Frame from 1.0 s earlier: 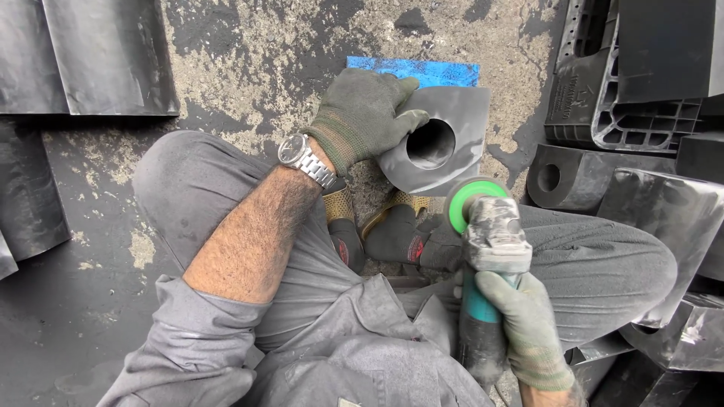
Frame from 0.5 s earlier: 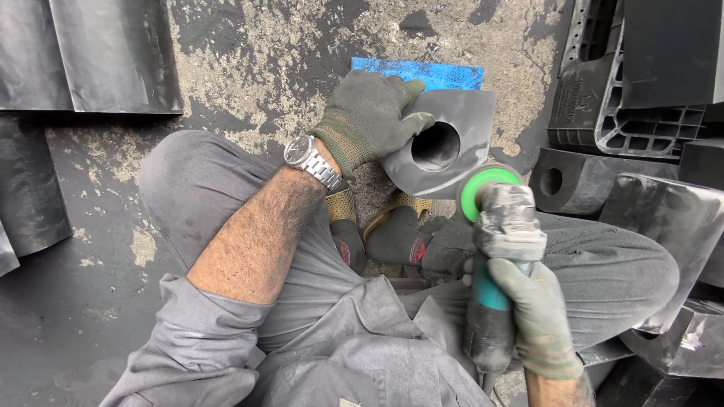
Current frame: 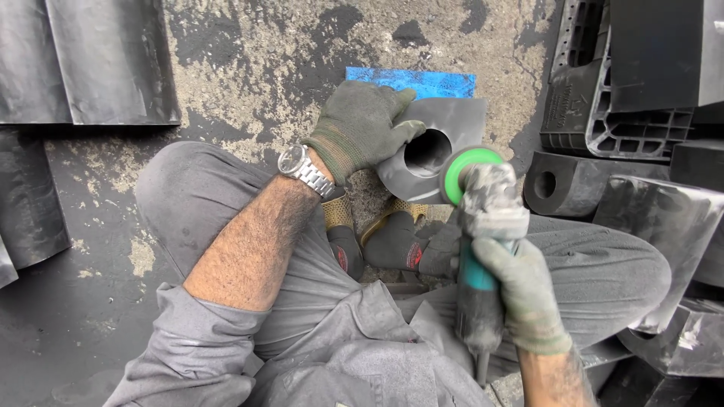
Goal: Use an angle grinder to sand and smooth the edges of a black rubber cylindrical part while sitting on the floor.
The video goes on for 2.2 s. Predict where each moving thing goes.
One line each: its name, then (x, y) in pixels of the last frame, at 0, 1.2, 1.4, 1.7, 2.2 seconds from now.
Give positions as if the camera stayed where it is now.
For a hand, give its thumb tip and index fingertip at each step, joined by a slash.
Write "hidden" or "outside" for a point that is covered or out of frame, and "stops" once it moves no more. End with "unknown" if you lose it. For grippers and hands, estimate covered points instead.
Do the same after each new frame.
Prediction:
teal angle grinder with green disc: (486, 240) (503, 236) (496, 290) (483, 276) (496, 267)
right hand: (479, 244)/(468, 236) (498, 236)/(484, 230) (492, 293)/(476, 285) (476, 276)/(462, 270) (495, 265)/(479, 253)

